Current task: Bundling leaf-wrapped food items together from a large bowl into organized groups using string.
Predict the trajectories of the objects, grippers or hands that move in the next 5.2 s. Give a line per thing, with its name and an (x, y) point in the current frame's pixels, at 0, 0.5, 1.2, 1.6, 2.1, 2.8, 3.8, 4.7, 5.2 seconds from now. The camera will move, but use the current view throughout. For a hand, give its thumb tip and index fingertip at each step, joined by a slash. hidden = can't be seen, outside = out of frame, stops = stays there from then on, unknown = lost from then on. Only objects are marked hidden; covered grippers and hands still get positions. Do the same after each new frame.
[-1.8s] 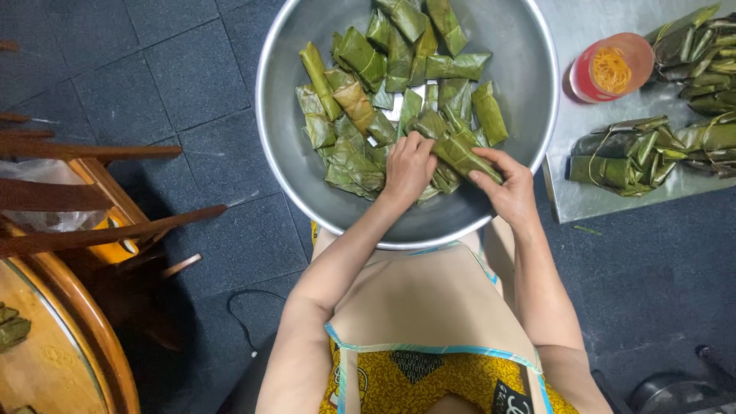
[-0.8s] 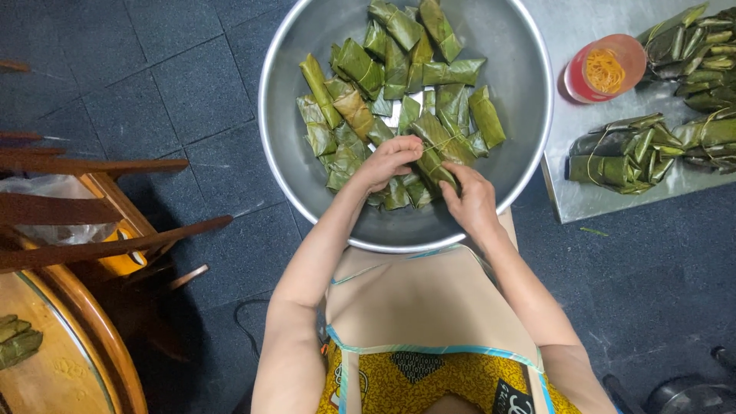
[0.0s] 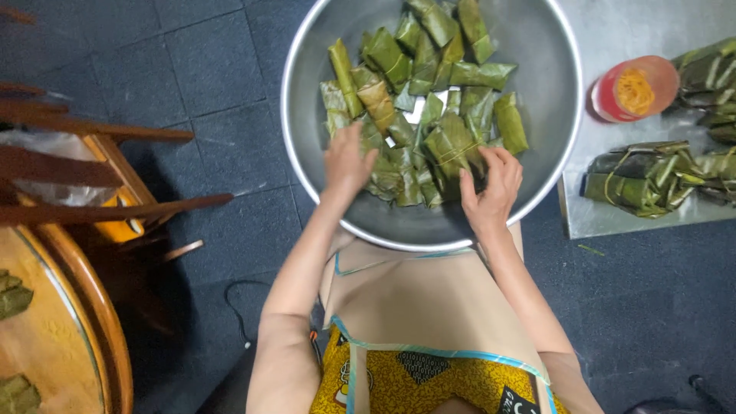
tied bundle of green leaf packets: (454, 149) (458, 156) (458, 156) (458, 156) (482, 147) (484, 140) (475, 134) (483, 172) (495, 213)
green leaf-wrapped packet: (377, 170) (391, 177) (402, 166) (521, 173) (506, 183) (518, 162) (496, 160) hidden hidden
left hand: (377, 154)/(363, 126) (392, 162)/(386, 147) (403, 169)/(388, 157) (429, 177)/(430, 170) (464, 154)/(461, 151) (465, 154)/(468, 148) (455, 144)/(461, 138) (458, 198)/(439, 142) (465, 262)/(471, 203)
right hand: (464, 169)/(479, 150) (399, 183)/(410, 149) (405, 186)/(412, 158) (507, 177)/(506, 166) (490, 198)/(503, 171) (492, 174)/(497, 154) (457, 148)/(466, 149) (478, 190)/(496, 131) (480, 215)/(488, 161)

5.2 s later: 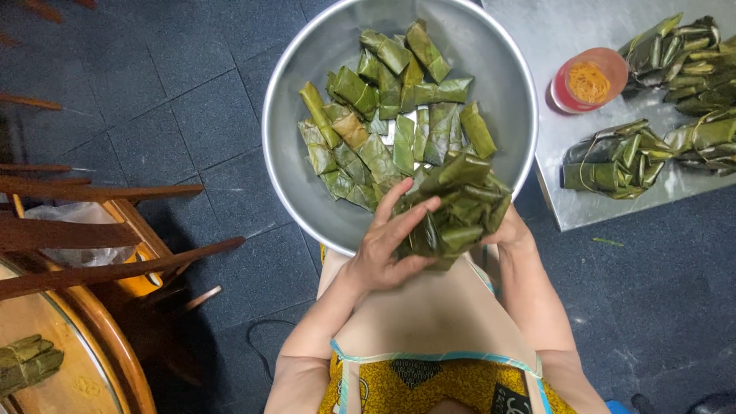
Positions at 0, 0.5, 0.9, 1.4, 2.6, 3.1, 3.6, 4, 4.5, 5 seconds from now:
tied bundle of green leaf packets: (453, 209) (429, 255) (420, 275) (416, 222) (397, 199) (419, 203) (419, 214) (439, 236) (432, 227) (420, 219)
left hand: (432, 259)/(424, 203) (402, 268)/(404, 235) (392, 271)/(416, 246) (414, 265)/(400, 189) (372, 185)/(406, 172) (385, 180)/(414, 175) (383, 171)/(416, 168) (404, 185)/(435, 192) (395, 183)/(426, 186) (388, 187)/(421, 165)
right hand: (460, 217)/(461, 165) (492, 234)/(476, 183) (436, 258)/(378, 235) (468, 227)/(447, 129) (402, 249)/(369, 186) (419, 270)/(389, 185) (403, 206)/(384, 184) (422, 203)/(400, 208) (415, 186)/(393, 178) (430, 193)/(420, 175)

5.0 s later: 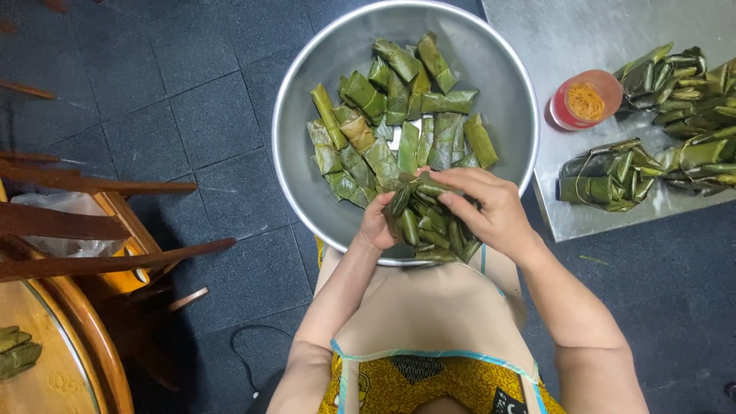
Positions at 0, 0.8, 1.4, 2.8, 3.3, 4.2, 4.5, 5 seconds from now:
tied bundle of green leaf packets: (432, 219) (421, 198) (434, 221) (425, 213) (419, 208) (429, 208) (416, 206) (422, 207)
left hand: (396, 191)/(427, 172) (382, 187)/(410, 188) (394, 204)/(419, 203) (387, 195)/(420, 177) (383, 191)/(402, 196) (389, 183)/(404, 193) (379, 182)/(393, 186) (380, 195)/(416, 163)
right hand: (442, 195)/(433, 178) (462, 199)/(455, 165) (440, 190)/(435, 172) (429, 187)/(438, 188) (426, 224)/(425, 159) (518, 219)/(499, 141) (471, 235)/(474, 207) (452, 229)/(457, 195)

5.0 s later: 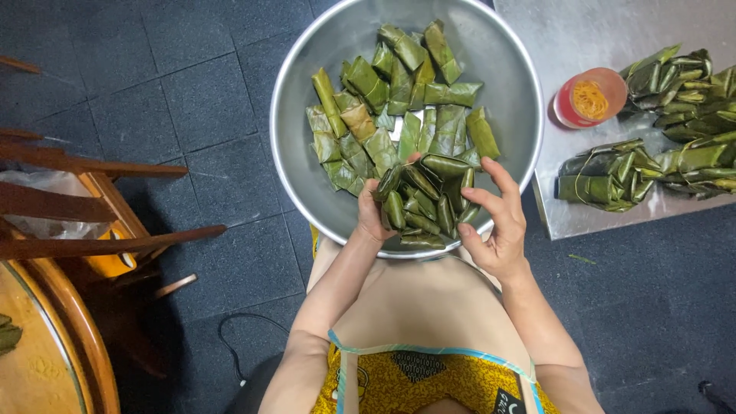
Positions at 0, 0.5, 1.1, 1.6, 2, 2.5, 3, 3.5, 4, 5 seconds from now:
tied bundle of green leaf packets: (425, 200) (427, 203) (426, 207) (423, 202) (427, 188) (457, 153) (653, 18) (652, 5) (638, 17) (638, 17)
red cup of rubber bands: (590, 99) (590, 99) (590, 99) (590, 99) (590, 99) (590, 99) (590, 99) (590, 99) (597, 90) (576, 69)
tied bundle of dark leaf packets: (607, 175) (607, 175) (607, 175) (607, 175) (607, 175) (607, 175) (607, 175) (607, 175) (607, 175) (580, 178)
left hand: (381, 186)/(419, 155) (385, 191)/(423, 159) (382, 191)/(423, 157) (379, 187)/(415, 150) (381, 159)/(408, 149) (422, 128)/(438, 120) (453, 95)/(468, 79) (306, 152)/(316, 149) (344, 143)/(354, 138) (552, 187)/(576, 131)
right hand: (457, 223)/(464, 189) (460, 218)/(437, 190) (443, 215)/(435, 189) (425, 226)/(431, 184) (424, 240)/(455, 148) (453, 181)/(490, 110) (703, 15)/outside (620, 4)/outside (604, 76)/(622, 77) (550, 202)/(630, 190)

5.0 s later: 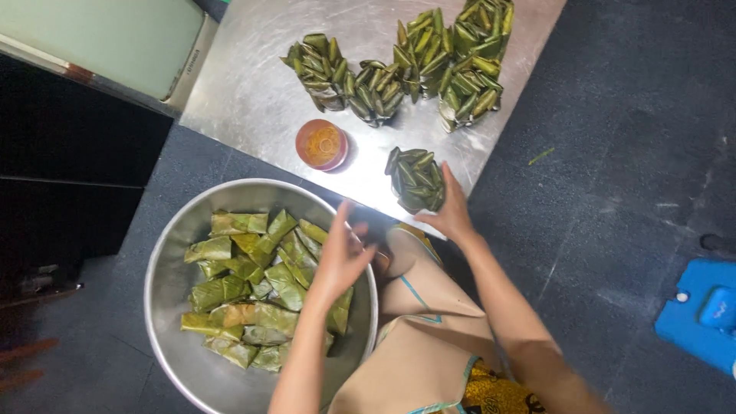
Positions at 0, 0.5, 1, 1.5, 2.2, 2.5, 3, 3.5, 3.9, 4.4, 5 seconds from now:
tied bundle of dark leaf packets: (416, 179) (425, 120) (417, 129) stops
green leaf-wrapped packet: (276, 319) (276, 319) (276, 319) (276, 319) (276, 319) (276, 319) (276, 319) (276, 319) (292, 320) (300, 326) (310, 368)
left hand: (372, 250)/(345, 200) (406, 144)/(397, 88) (374, 187)/(366, 173) (373, 185)/(364, 173) (373, 184)/(364, 173) (375, 184)/(366, 173) (320, 282)/(306, 267) (289, 334)/(271, 326) (269, 319)/(271, 308) (274, 332)/(293, 307) (314, 370)/(301, 352)
right hand: (414, 220)/(446, 161) (418, 161)/(445, 106) (478, 77)/(468, 73) (442, 102)/(445, 81) (406, 60)/(399, 34) (341, 84)/(332, 64) (328, 219)/(314, 207) (285, 325)/(244, 302) (291, 335)/(264, 305) (293, 320)/(285, 311) (320, 345)/(313, 340)

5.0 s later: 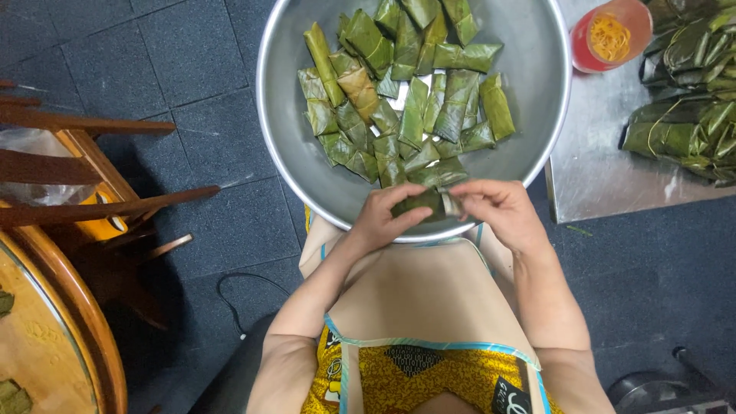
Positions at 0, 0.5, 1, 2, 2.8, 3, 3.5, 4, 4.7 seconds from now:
green leaf-wrapped packet: (423, 206) (440, 236) (426, 217) (436, 217) (430, 217) (429, 202) (437, 190) (436, 200) (433, 196)
left hand: (429, 212)/(427, 187) (436, 238)/(444, 230) (431, 224)/(437, 209) (447, 221)/(450, 204) (434, 188)/(431, 184) (427, 172)/(424, 173) (422, 181)/(415, 162) (422, 182)/(422, 182) (432, 190)/(428, 181)
right hand: (459, 201)/(452, 191) (459, 229)/(454, 234) (434, 216)/(450, 217) (458, 215)/(460, 212) (444, 183)/(444, 186) (444, 166)/(440, 172) (444, 191)/(448, 176) (451, 179)/(451, 178) (441, 176)/(446, 174)

